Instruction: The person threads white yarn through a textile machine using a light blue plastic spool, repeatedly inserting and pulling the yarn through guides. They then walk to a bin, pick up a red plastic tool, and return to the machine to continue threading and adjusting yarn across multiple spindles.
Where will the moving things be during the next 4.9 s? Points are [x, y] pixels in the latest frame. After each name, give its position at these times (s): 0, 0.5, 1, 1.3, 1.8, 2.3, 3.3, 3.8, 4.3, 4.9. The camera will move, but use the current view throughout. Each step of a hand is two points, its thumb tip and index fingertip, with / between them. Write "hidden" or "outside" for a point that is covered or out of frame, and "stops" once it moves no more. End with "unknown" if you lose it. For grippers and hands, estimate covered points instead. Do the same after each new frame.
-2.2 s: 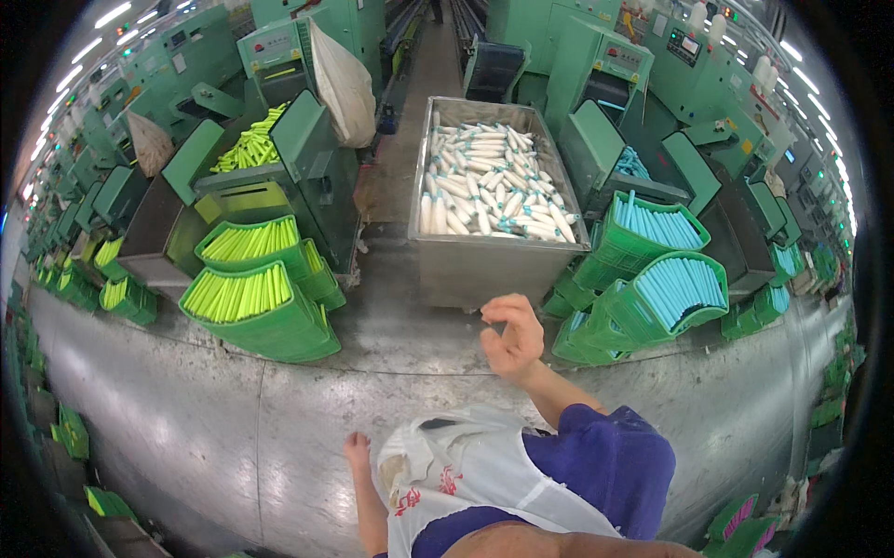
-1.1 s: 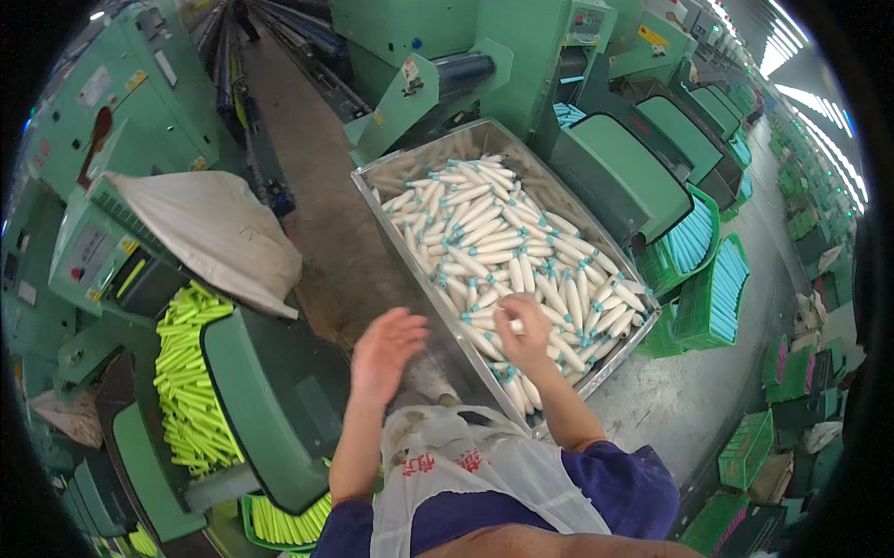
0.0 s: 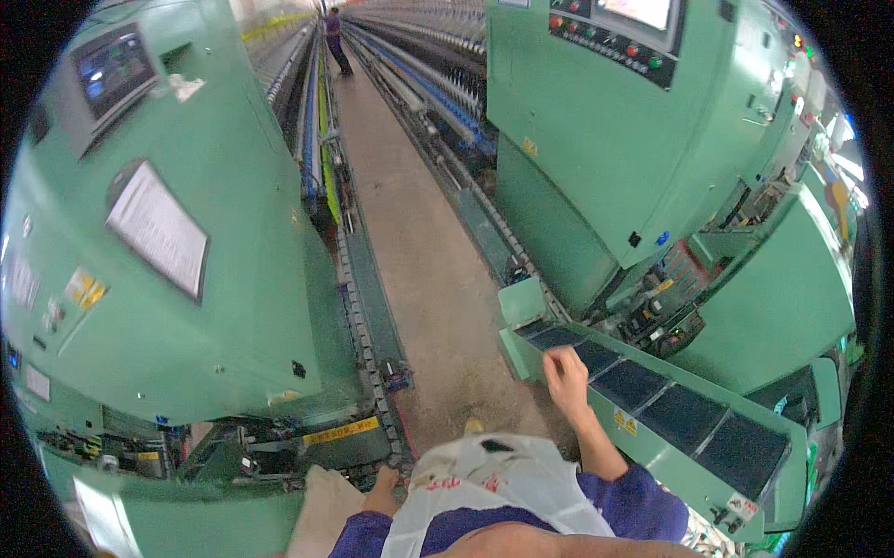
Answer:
left hand: [398, 464]/[397, 470] [369, 348]/[369, 354] [363, 195]/[362, 201] [359, 203]/[358, 209] [353, 125]/[353, 129] [348, 120]/[348, 124] [340, 86]/[340, 89] [340, 66]/[339, 68] [343, 63]/[343, 65] [374, 11]/[375, 11]
right hand: [547, 359]/[550, 357] [391, 174]/[391, 168] [427, 103]/[428, 101] [382, 82]/[382, 79] [390, 72]/[390, 70] [366, 59]/[365, 58] [354, 46]/[353, 45] [358, 39]/[359, 39] [353, 33]/[353, 32] [366, 4]/[366, 2]

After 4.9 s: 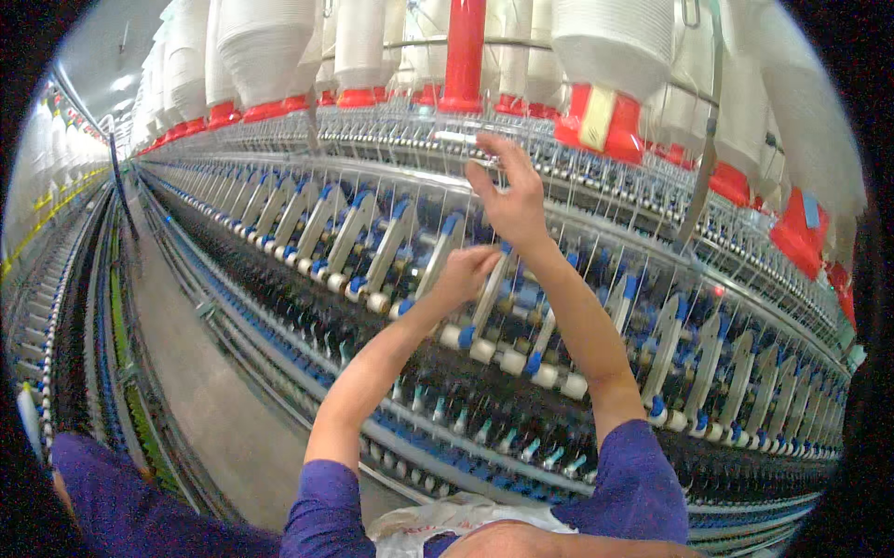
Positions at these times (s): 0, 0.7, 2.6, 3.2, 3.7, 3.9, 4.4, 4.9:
empty red plastic tube: [464, 56] [441, 175] [278, 235] stops
large white roving bobbin with red core: hidden hidden [250, 83] [257, 97] [253, 283] [335, 321] [483, 52] [486, 20]
left hand: [495, 255]/[495, 256] [426, 208]/[477, 213] [286, 260]/[287, 269] [280, 451]/[288, 456] [246, 296]/[271, 300] [286, 379]/[324, 340] [373, 192]/[378, 165] outside
right hand: [472, 170]/[484, 142] [436, 39]/[446, 44] [236, 280]/[252, 258] [208, 103]/[216, 101] [265, 360]/[289, 328] [326, 383]/[354, 365] [426, 162]/[447, 139] [440, 91]/[470, 77]

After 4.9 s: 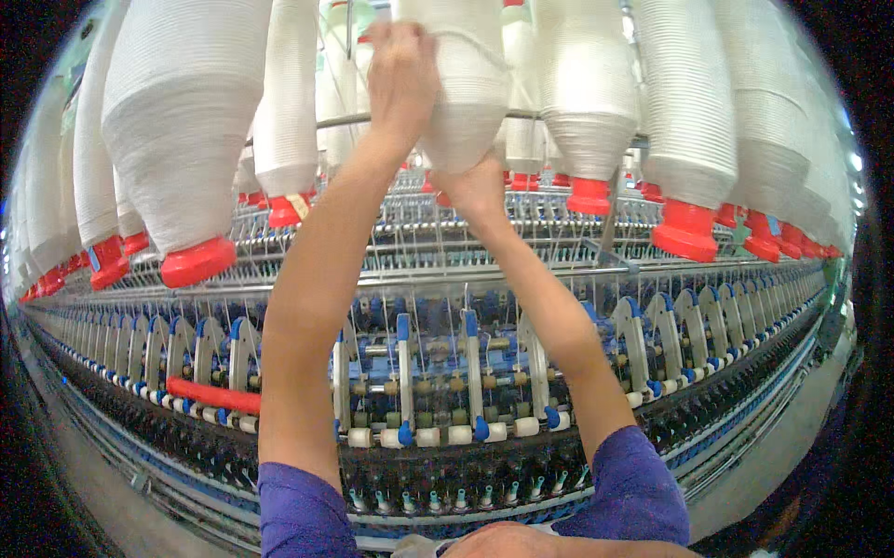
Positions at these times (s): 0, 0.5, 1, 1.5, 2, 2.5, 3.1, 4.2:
left hand: [430, 36]/[412, 23] [478, 199]/[481, 186] [485, 188]/[483, 177] [499, 271]/[499, 273] [458, 338]/[466, 343] [476, 366]/[469, 375] [500, 354]/[495, 355] [504, 366]/[500, 368]
right hand: [429, 173]/[452, 152] [492, 148]/[485, 149] [487, 146]/[493, 150] [503, 230]/[507, 220] [479, 162]/[449, 176] [478, 337]/[479, 343] [529, 299]/[531, 307] [510, 308]/[516, 311]

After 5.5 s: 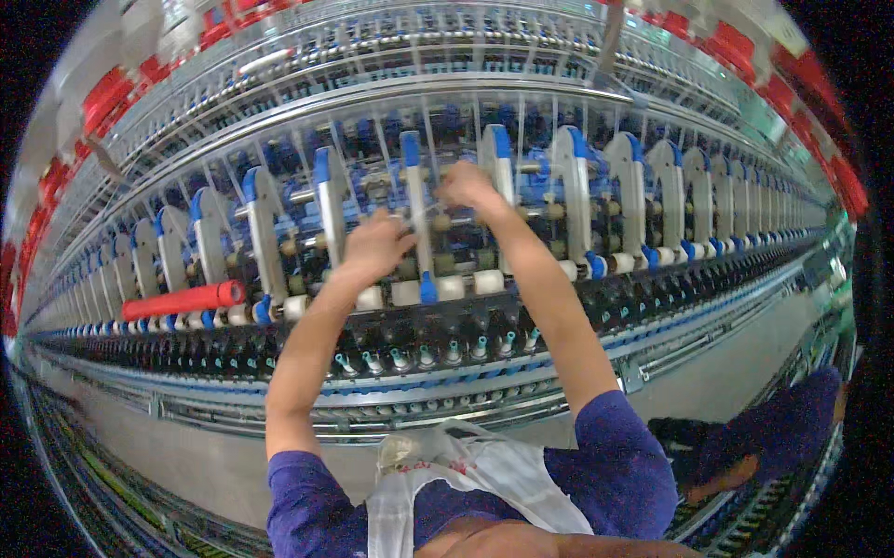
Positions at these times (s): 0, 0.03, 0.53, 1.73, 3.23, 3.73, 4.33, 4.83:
left hand: [403, 239]/[397, 234] [410, 237]/[406, 232] [359, 456]/[357, 457] [132, 503]/[134, 505] [29, 313]/[29, 311] [19, 303]/[17, 294] [47, 324]/[44, 318] [22, 310]/[20, 309]
right hand: [437, 196]/[449, 192] [439, 196]/[449, 192] [488, 172]/[493, 169] [99, 444]/[95, 442] [68, 356]/[70, 355] unknown

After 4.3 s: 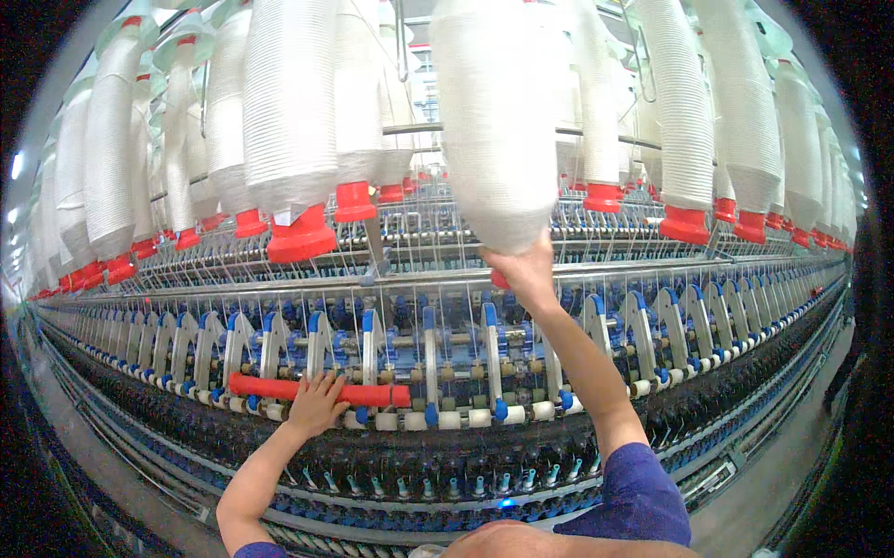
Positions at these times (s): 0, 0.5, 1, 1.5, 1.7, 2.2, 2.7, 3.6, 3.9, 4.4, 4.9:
large white roving bobbin with red core: [496, 126] [475, 94] [462, 108] hidden hidden hidden hidden hidden hidden hidden hidden
left hand: [346, 403]/[343, 376] [442, 239]/[444, 216] [426, 79]/[426, 80] [502, 121]/[499, 107] [504, 153]/[497, 143] [498, 315]/[500, 320] [459, 342]/[470, 344] [504, 478]/[492, 489] outside outside [489, 534]/[484, 536]
right hand: [486, 249]/[516, 217] [473, 186]/[468, 172] [472, 191]/[475, 172] [484, 121]/[471, 119] [480, 155]/[476, 153] [502, 201]/[502, 197] [484, 300]/[492, 319] [490, 340]/[500, 342] [490, 353]/[501, 349] [495, 355]/[502, 356] [496, 357]/[508, 357]

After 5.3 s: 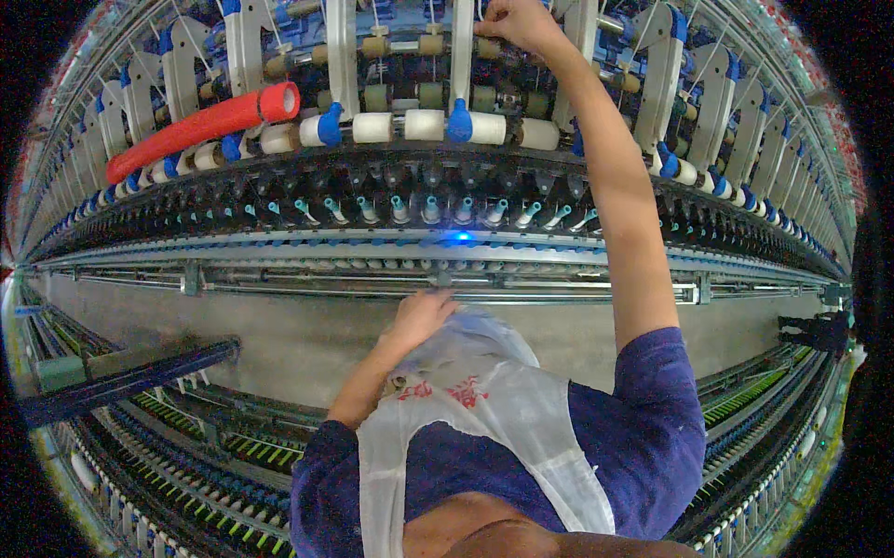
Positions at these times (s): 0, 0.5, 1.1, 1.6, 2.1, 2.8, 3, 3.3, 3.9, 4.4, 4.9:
light blue spool of white yarn: [464, 209] [466, 209] [458, 257] [449, 314] [425, 281] [494, 253] [504, 249] [494, 252] [385, 272] [334, 282] [332, 289]
left hand: [456, 305]/[450, 294] [474, 219]/[464, 201] [527, 181]/[507, 201] [458, 300]/[477, 297] [402, 259]/[447, 268] [484, 261]/[489, 240] [502, 263]/[494, 234] [501, 262]/[493, 197] [413, 277]/[418, 248] [346, 280]/[346, 267] [308, 250]/[318, 247]
right hand: [478, 25]/[498, 31] [476, 25]/[494, 31] [486, 27]/[491, 27] [502, 17]/[509, 22] [497, 79]/[489, 62] [515, 216]/[502, 231] [553, 217]/[537, 231] [548, 232]/[536, 246] [546, 224]/[545, 222] [610, 207]/[604, 208] [477, 261]/[474, 243]

